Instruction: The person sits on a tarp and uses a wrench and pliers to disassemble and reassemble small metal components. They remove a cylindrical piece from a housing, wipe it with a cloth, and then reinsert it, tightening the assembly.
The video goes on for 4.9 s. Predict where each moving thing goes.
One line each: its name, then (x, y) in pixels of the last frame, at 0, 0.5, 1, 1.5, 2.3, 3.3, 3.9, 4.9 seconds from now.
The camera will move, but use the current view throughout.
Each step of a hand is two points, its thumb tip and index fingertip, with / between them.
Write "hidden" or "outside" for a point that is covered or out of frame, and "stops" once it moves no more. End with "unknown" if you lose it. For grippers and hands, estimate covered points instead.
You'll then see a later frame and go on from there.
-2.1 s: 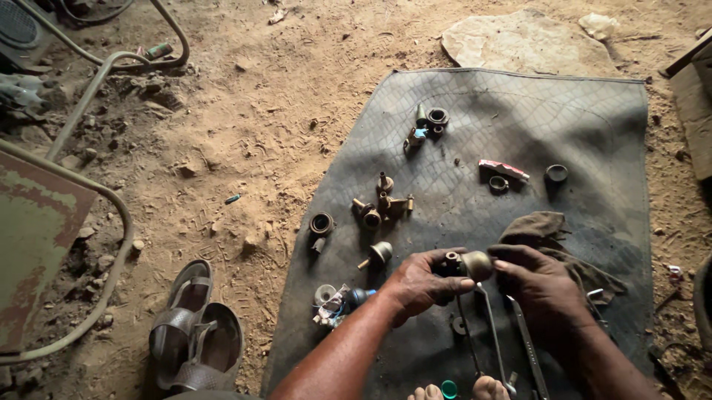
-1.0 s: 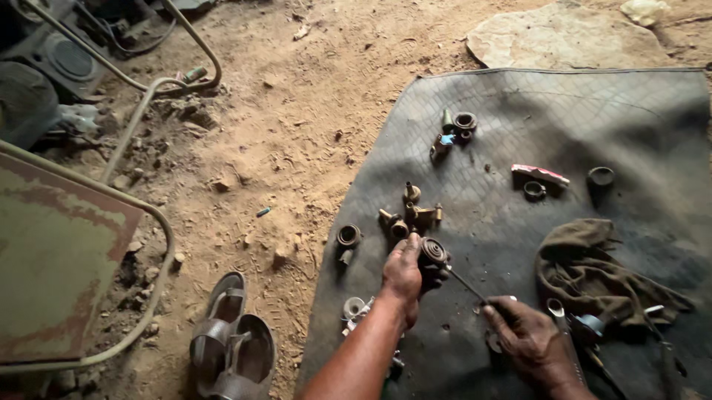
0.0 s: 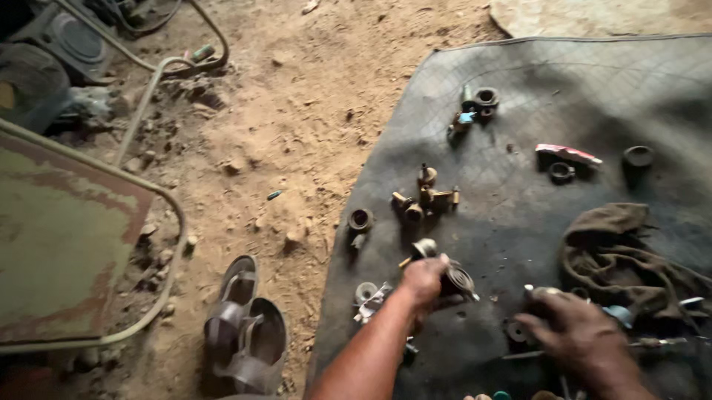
dark round metal valve housing: (457, 280) (491, 307) (489, 305) (480, 299) (484, 304) (485, 297) (485, 296) (496, 306)
small metal threaded fitting: (475, 297) hidden hidden hidden (504, 321) (505, 314) (506, 312) hidden
left hand: (449, 256)/(459, 265) (482, 278)/(479, 305) (476, 275)/(469, 298) (476, 270)/(475, 294) (472, 279)/(472, 296) (471, 273)/(472, 290) (472, 272)/(473, 289) (482, 274)/(477, 302)
right hand: (522, 320)/(537, 297) (515, 304)/(498, 315) (513, 303)/(505, 327) (504, 311)/(494, 326) (498, 330)/(504, 331) (508, 315)/(506, 314) (515, 307)/(507, 308) (518, 306)/(498, 315)

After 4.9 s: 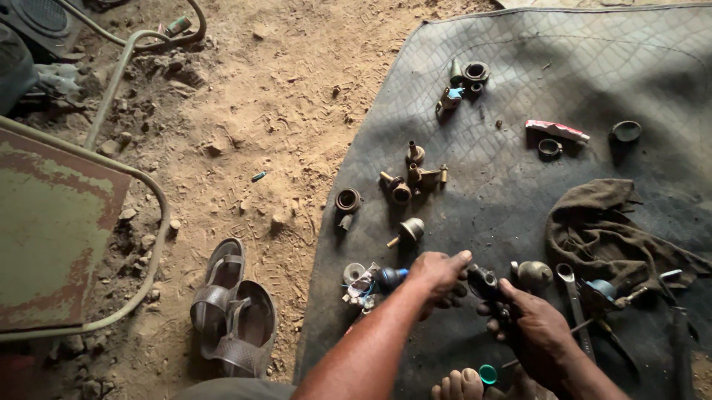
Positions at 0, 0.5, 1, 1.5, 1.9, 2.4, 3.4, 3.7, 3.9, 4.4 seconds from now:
dark round metal valve housing: (483, 282) (479, 281) (479, 280) (481, 285) (485, 279) (469, 272) (477, 265) (473, 267) (473, 270) (474, 274)
left hand: (469, 252)/(465, 279) (471, 253)/(466, 273) (470, 253)/(463, 280) (473, 276)/(481, 276) (488, 286)/(490, 269) (469, 235)/(476, 274) (491, 287)/(477, 264) (481, 294)/(469, 261) (482, 293)/(477, 264) (476, 287)/(480, 266)
right hand: (504, 281)/(485, 291) (509, 294)/(486, 285) (501, 286)/(492, 281) (502, 284)/(491, 282) (512, 292)/(498, 270) (525, 270)/(502, 279) (506, 288)/(498, 280) stops

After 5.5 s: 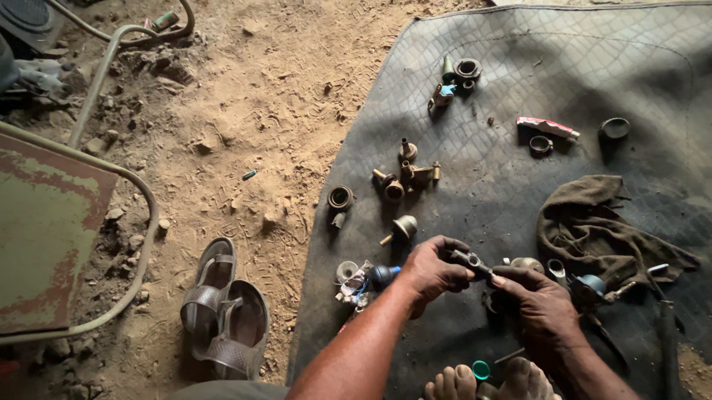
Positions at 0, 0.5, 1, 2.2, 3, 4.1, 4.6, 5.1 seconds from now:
dark round metal valve housing: (471, 263) (474, 256) (486, 270) (450, 268) (456, 273) (437, 242) (451, 246) (428, 220)
silver ring wrench: (562, 282) (562, 282) (562, 282) (562, 282) (562, 282) (562, 282) (546, 260) (531, 239)
left hand: (471, 274)/(468, 251) (482, 271)/(480, 243) (494, 293)/(499, 261) (458, 272)/(445, 256) (461, 282)/(447, 271) (455, 264)/(445, 243) (471, 265)/(465, 249) (454, 221)/(440, 219)
right hand: (498, 278)/(493, 272) (504, 276)/(496, 272) (497, 297)/(491, 280) (495, 286)/(500, 271) (524, 322)/(549, 311) (586, 267)/(571, 248) (514, 285)/(519, 276) (533, 267)/(534, 261)

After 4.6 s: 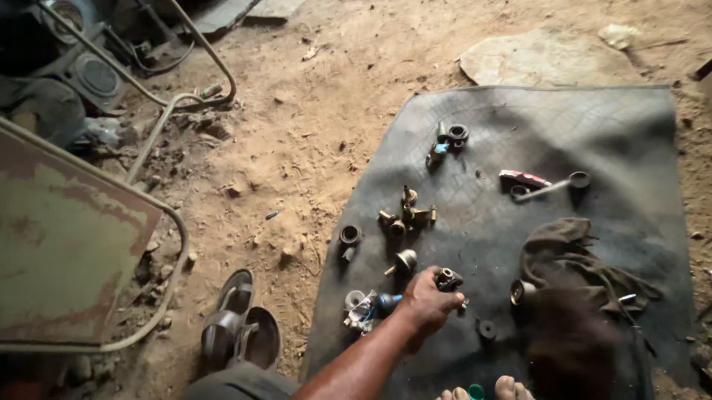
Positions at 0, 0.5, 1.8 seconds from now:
dark round metal valve housing: (447, 280) (426, 256) (391, 233)
silver ring wrench: (538, 305) (520, 274) (519, 292)
left hand: (465, 297)/(460, 284) (449, 258)/(437, 256) (381, 230)/(366, 226)
right hand: (505, 318)/(511, 311) (523, 302)/(525, 298) (530, 322)/(534, 316)

